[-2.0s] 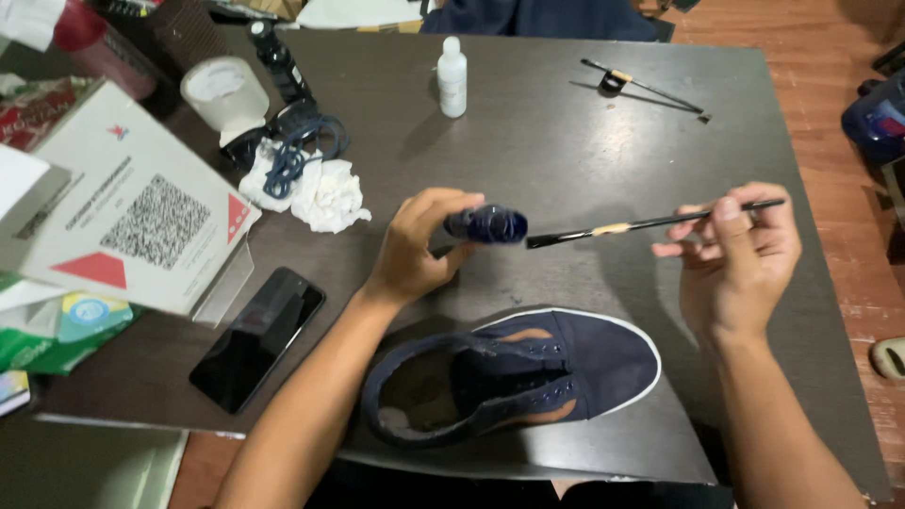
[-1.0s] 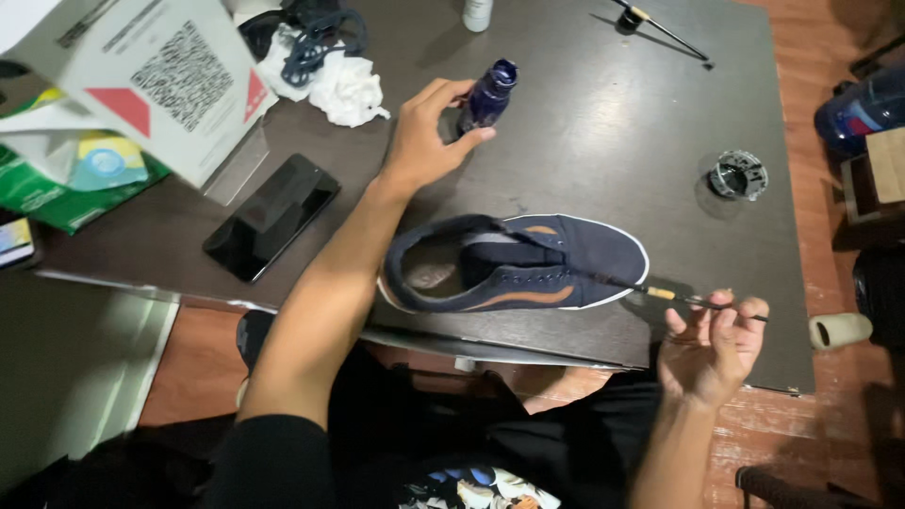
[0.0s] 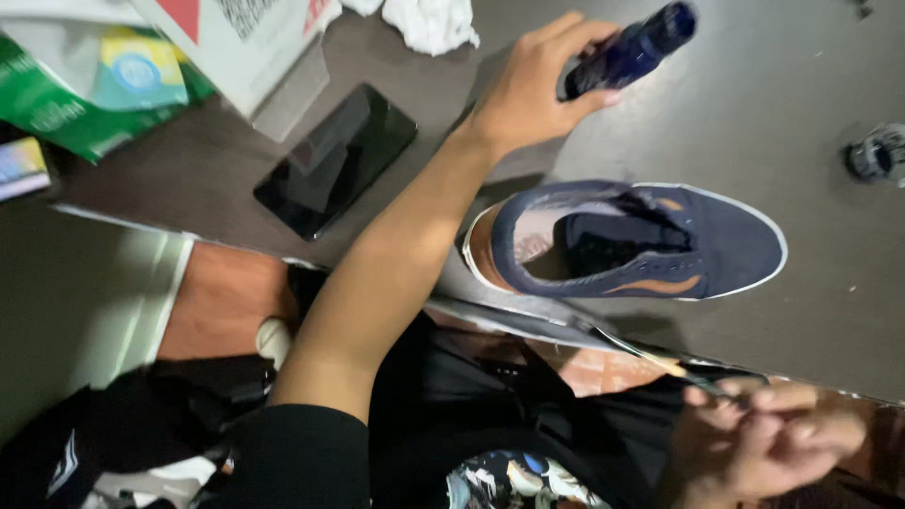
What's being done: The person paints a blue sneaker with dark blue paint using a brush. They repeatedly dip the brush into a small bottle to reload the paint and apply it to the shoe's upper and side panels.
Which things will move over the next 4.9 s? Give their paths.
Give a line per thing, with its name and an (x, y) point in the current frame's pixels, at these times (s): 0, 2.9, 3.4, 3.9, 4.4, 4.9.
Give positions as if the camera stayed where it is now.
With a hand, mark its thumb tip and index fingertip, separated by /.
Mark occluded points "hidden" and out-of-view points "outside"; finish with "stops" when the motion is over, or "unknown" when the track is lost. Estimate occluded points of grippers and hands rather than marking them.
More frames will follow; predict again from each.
small dark blue paint bottle: (628, 54) hidden hidden (609, 77) (615, 70) (626, 71)
black paintbrush with tan band: (686, 375) (659, 380) (693, 384) (679, 398) (688, 384) (679, 396)
right hand: (767, 428)/(795, 434) (701, 413)/(735, 440) (741, 424)/(777, 453) (722, 452)/(764, 471) (739, 429)/(777, 460) (738, 443)/(774, 475)

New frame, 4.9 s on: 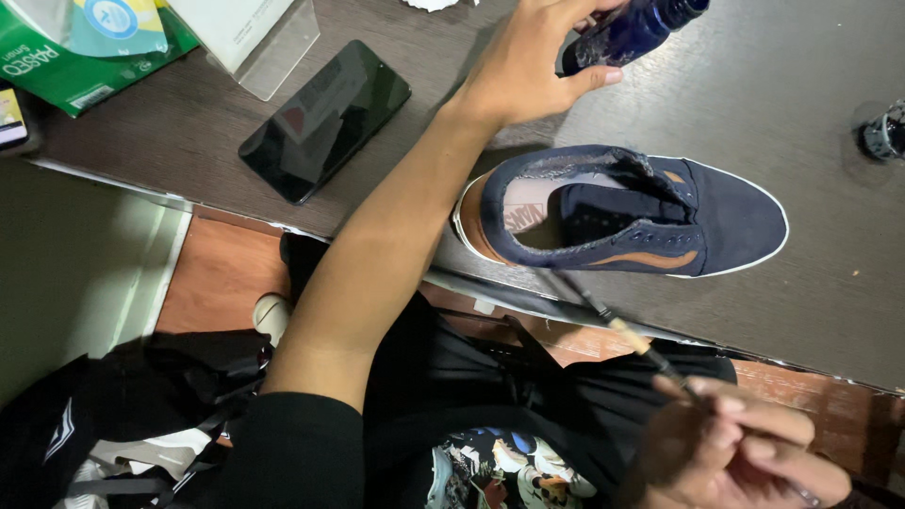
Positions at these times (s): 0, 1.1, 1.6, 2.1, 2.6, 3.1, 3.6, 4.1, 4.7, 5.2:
black paintbrush with tan band: (667, 370) (678, 367) (721, 368) (711, 343) (690, 341) (689, 355) (707, 348) (694, 362) (711, 351) (734, 325)
right hand: (725, 417)/(759, 451) (759, 381)/(758, 429) (780, 413)/(802, 455) (751, 383)/(789, 409) (727, 376)/(763, 401) (739, 398)/(778, 421) (745, 387)/(781, 417) (745, 403)/(780, 427) (766, 396)/(799, 424) (788, 358)/(810, 387)

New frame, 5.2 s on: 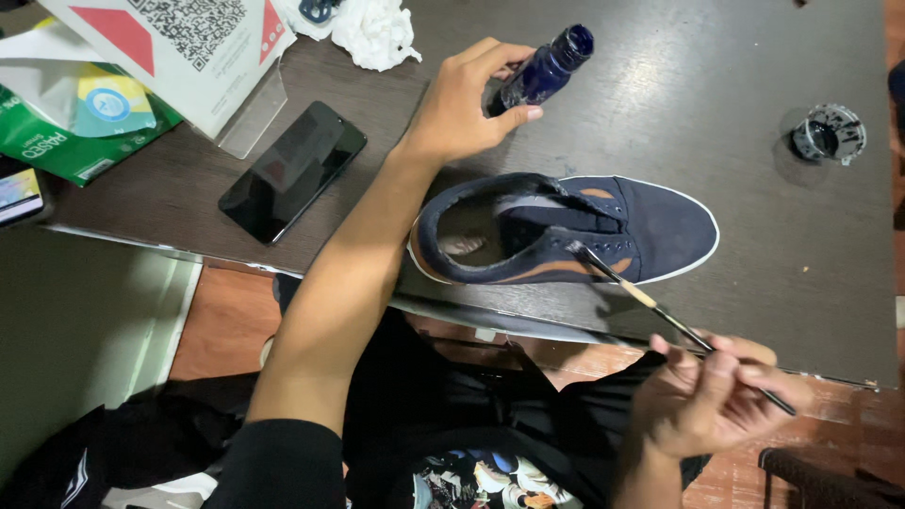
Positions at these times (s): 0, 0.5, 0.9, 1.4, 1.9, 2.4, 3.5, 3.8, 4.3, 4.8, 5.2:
black paintbrush with tan band: (676, 324) (680, 323) (674, 302) (685, 299) (689, 313) (688, 331) (669, 349) (680, 349) (682, 340) (680, 340) (675, 323)
right hand: (726, 351)/(749, 377) (738, 354)/(760, 378) (723, 328)/(740, 346) (739, 327)/(748, 341) (735, 339)/(754, 356) (735, 365)/(753, 390) (716, 383)/(735, 411) (724, 378)/(747, 407) (725, 372)/(745, 397) (733, 376)/(757, 403) (716, 355)/(736, 377)

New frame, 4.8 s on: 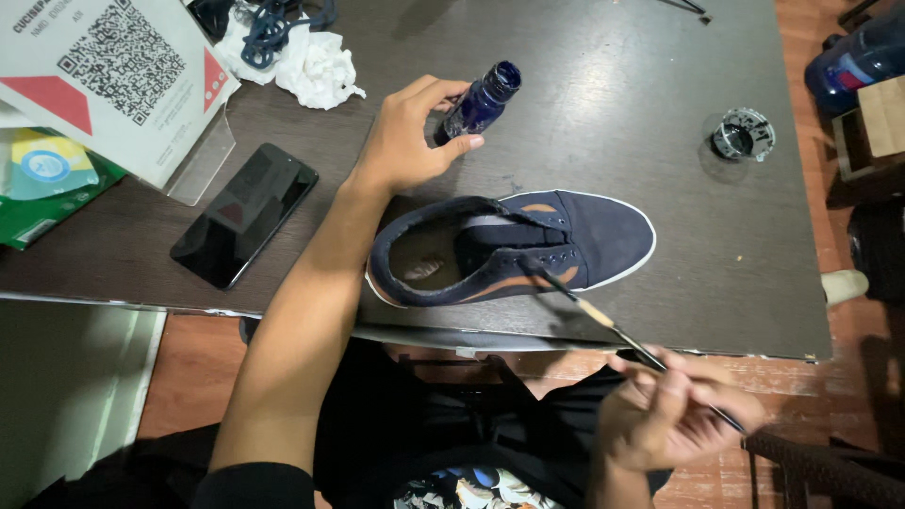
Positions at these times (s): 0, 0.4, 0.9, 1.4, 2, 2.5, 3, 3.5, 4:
navy blue sneaker: (511, 247) (511, 247) (511, 247) (511, 247) (511, 247) (518, 88) (522, 104) (542, 130) (554, 130)
small dark blue paint bottle: (478, 106) (482, 103) (483, 109) (486, 87) outside outside outside (437, 8) (469, 55)
black paintbrush with tan band: (629, 342) (623, 326) (644, 339) (678, 309) (755, 195) (653, 22) (638, 27) (675, 71) (731, 83)
left hand: (480, 140)/(471, 87) (483, 140)/(476, 86) (482, 144)/(478, 92) (498, 120)/(480, 69) (453, 24)/outside outside (431, 4)/outside (455, 41)/(424, 7) (469, 81)/(460, 25)
right hand: (678, 371)/(702, 394) (662, 353)/(682, 372) (676, 361)/(702, 378) (726, 326)/(745, 343) (775, 242)/(782, 241) (581, 128)/(623, 33) (582, 141)/(616, 59) (594, 195)/(641, 93) (772, 154)/(692, 181)

